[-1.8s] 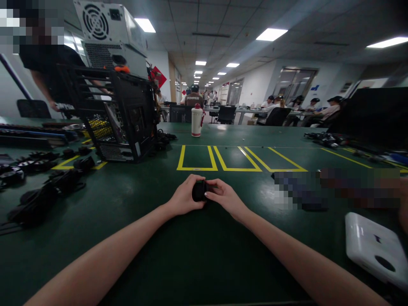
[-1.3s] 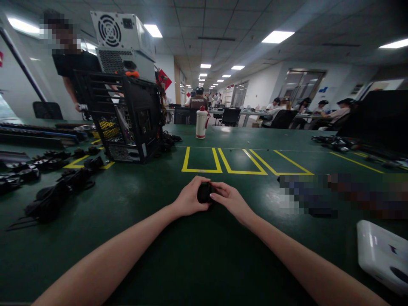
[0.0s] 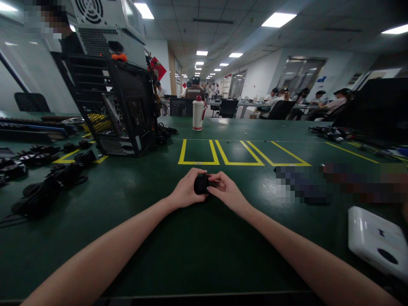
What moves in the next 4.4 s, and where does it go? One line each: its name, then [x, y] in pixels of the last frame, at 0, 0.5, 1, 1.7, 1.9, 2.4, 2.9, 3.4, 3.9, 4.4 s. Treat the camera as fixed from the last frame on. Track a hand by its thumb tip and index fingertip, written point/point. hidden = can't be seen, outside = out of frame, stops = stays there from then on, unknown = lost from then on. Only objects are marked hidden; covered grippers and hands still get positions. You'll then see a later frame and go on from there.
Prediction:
black computer mouse: [201, 184] [201, 184] [201, 184] [201, 184] [201, 184] [201, 184] [199, 183] [197, 180] [198, 180] [191, 195]
black curved plastic shell: hidden hidden hidden hidden hidden hidden [211, 185] [213, 188] [224, 178] [220, 193]
left hand: [206, 196]/[207, 174] [205, 196]/[208, 174] [206, 196]/[208, 173] [206, 196]/[207, 173] [206, 196]/[207, 174] [205, 196]/[208, 174] [206, 194]/[205, 172] [205, 189]/[202, 171] [205, 189]/[202, 171] [199, 208]/[197, 183]
right hand: [209, 189]/[211, 181] [211, 192]/[207, 179] [210, 186]/[210, 176] [211, 189]/[208, 180] [210, 189]/[208, 180] [212, 191]/[208, 181] [213, 192]/[207, 179] [211, 194]/[208, 180] [221, 182]/[221, 173] [219, 197]/[217, 184]

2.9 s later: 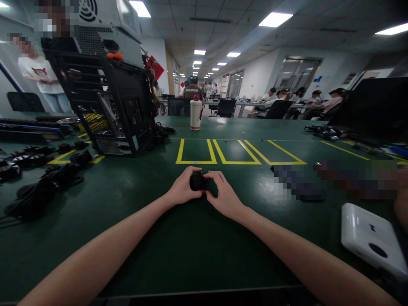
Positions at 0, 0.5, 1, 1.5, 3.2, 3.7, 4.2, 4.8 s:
black computer mouse: [196, 182] [195, 180] [195, 179] [188, 194] hidden [176, 185] [208, 178] [206, 176]
black curved plastic shell: [208, 184] [210, 186] [221, 177] [217, 191] hidden hidden hidden hidden
left hand: [203, 192]/[202, 171] [203, 188]/[199, 170] [203, 188]/[199, 170] [196, 206]/[194, 182] unknown
right hand: [210, 191]/[204, 178] [208, 193]/[205, 179] [219, 181]/[218, 172] [216, 196]/[214, 183] [257, 209]/[276, 226] [210, 180]/[211, 180] [213, 173]/[208, 172] [214, 180]/[211, 170]

